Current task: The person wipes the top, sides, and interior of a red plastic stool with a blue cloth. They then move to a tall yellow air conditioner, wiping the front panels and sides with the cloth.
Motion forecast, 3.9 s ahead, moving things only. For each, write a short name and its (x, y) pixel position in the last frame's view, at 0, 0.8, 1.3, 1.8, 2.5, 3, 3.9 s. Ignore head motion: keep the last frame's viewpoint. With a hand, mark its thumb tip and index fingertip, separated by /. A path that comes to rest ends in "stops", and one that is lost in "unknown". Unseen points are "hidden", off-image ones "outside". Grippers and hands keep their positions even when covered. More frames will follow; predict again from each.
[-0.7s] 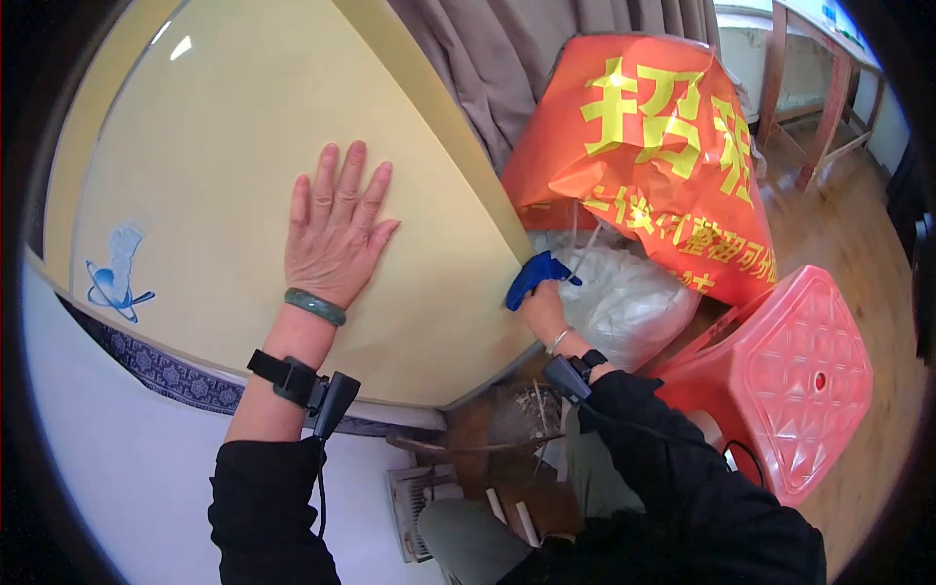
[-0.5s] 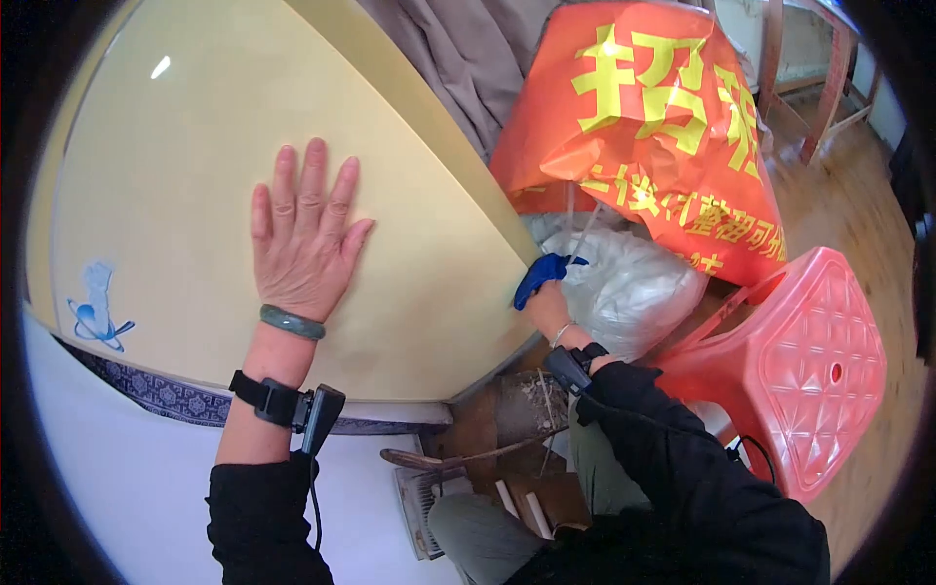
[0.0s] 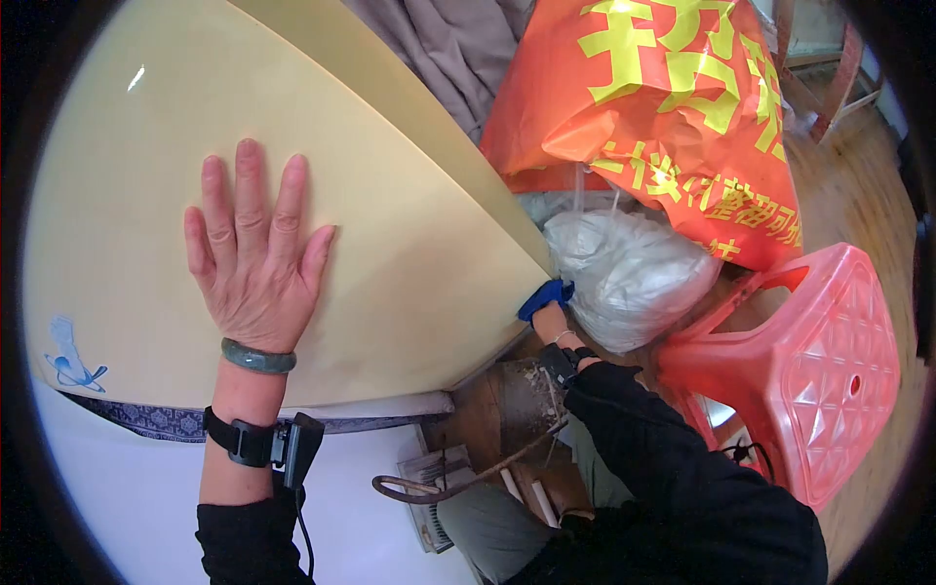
blue cloth: (546, 297) (514, 289) (785, 373) (832, 249) (808, 261) stops
red banner with yellow characters: (651, 110) (651, 110) (651, 110) (651, 110) (634, 114) (643, 118) (634, 119)
right hand: (529, 321)/(533, 317) (518, 299)/(513, 294) (777, 379)/(777, 343) (830, 257)/(827, 232) (814, 280)/(820, 252) (811, 275)/(817, 246) (816, 277)/(824, 240)

